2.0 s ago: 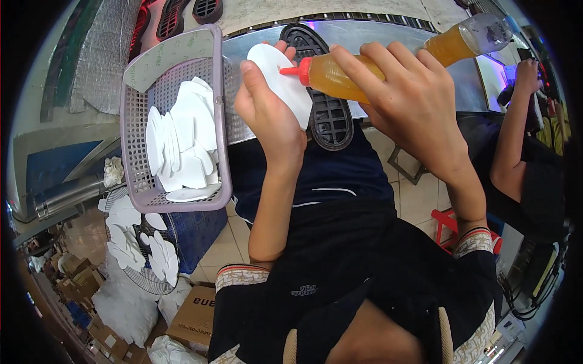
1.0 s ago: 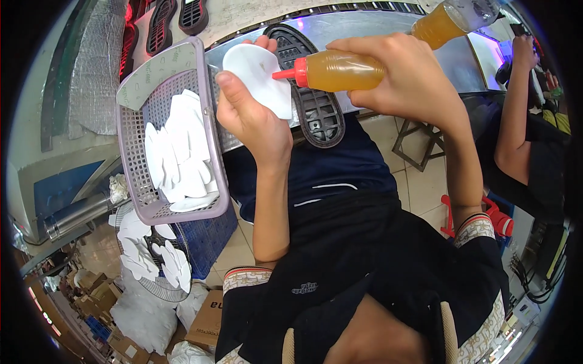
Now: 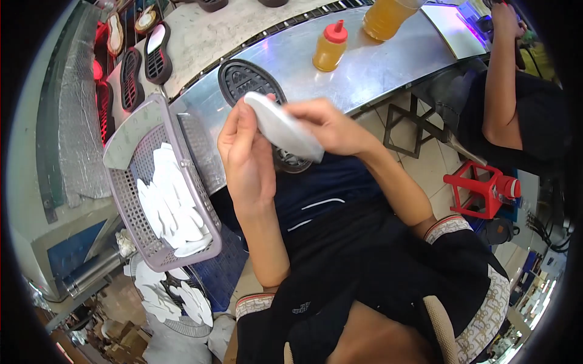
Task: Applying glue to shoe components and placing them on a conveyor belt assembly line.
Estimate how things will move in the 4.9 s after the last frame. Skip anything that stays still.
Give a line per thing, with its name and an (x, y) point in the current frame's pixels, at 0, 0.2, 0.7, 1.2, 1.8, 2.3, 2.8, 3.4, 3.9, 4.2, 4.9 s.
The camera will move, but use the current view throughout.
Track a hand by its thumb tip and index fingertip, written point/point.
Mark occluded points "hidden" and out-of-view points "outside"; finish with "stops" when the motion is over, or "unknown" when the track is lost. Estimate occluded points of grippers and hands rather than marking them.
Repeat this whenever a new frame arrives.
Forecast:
white forefoot insert: (282, 127) (276, 171) (254, 82) (255, 83) (251, 82) (249, 84) (142, 42) (134, 38) stops
black rubber sole: (260, 105) (260, 105) (260, 105) (270, 115) (263, 110) (257, 107) (150, 55) (145, 43) (141, 39) stops
black rubber sole: (132, 79) (132, 79) (132, 79) (132, 79) (132, 79) (151, 70) (132, 94) (138, 88) (125, 97) (152, 72) (240, 98)
left hand: (240, 111)/(259, 99) (249, 129)/(259, 115) (213, 128)/(217, 121) (265, 96)/(247, 76) (174, 87)/(173, 70) (159, 72)/(153, 64) (139, 100)/(135, 100) (150, 109)/(138, 94) (122, 101)/(124, 100) (161, 104)/(160, 100) (144, 162)/(129, 154)
right hand: (291, 128)/(279, 124) (282, 163)/(275, 167) (265, 75)/(271, 75) (280, 89)/(275, 79) (266, 111)/(270, 90) (272, 134)/(275, 98) (167, 69)/(168, 42) (140, 57)/(147, 43) (250, 107)/(250, 90) (279, 80)/(275, 65) (261, 112)/(252, 100)

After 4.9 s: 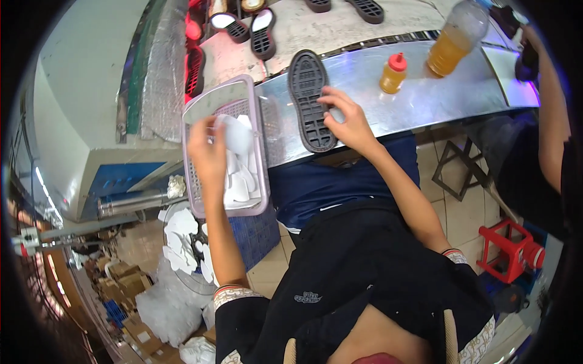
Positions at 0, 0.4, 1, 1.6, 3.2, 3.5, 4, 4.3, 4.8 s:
red-capped glue squeeze bottle: (394, 75) (394, 75) (372, 72) (324, 83) (391, 76) stops
white forefoot insert: (236, 135) (295, 80) (291, 111) (307, 115) (309, 89) (303, 80) (302, 78) (303, 86) (305, 87)
left hand: (219, 128)/(207, 119) (291, 60)/(285, 51) (300, 100)/(286, 82) (273, 95)/(302, 82) (314, 83)/(300, 63) (299, 64)/(294, 58) (294, 60)/(289, 58) (298, 70)/(291, 68) (305, 108)/(310, 76)
right hand: (327, 115)/(322, 104) (325, 131)/(324, 122) (371, 93)/(378, 72) (367, 100)/(328, 74) (374, 90)/(385, 73) stops

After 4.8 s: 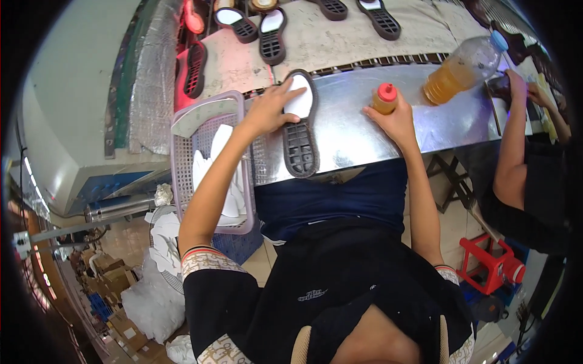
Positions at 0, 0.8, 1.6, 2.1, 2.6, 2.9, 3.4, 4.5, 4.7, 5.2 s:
red-capped glue squeeze bottle: (384, 99) (373, 94) stops
black rubber sole: (300, 125) (296, 118) (213, 66) stops
white forefoot insert: (299, 97) (290, 93) (207, 54) stops
black rubber sole: (194, 69) (204, 66) (190, 76) (184, 70) (181, 78) stops
brown boot upper with white bottom: (193, 16) (193, 16) (193, 16) (193, 16) (197, 10) (198, 12) (194, 33) (191, 40) stops
left hand: (297, 121)/(304, 88) (215, 77)/(210, 59) (212, 96)/(195, 87) (194, 86)/(187, 78) (212, 17)/(186, 23) (214, 28)/(191, 18) (211, 48)/(190, 36) (336, 62)/(334, 57) (348, 80)/(346, 73) (337, 80)/(337, 77)
right hand: (366, 111)/(381, 92) (284, 143)/(303, 116) (206, 77)/(218, 67) (213, 77)/(214, 70) (305, 126)/(303, 118) (306, 126)/(305, 121) (294, 110)/(297, 111) (321, 147)/(324, 141) (384, 149)/(386, 152) (426, 105)/(444, 106)

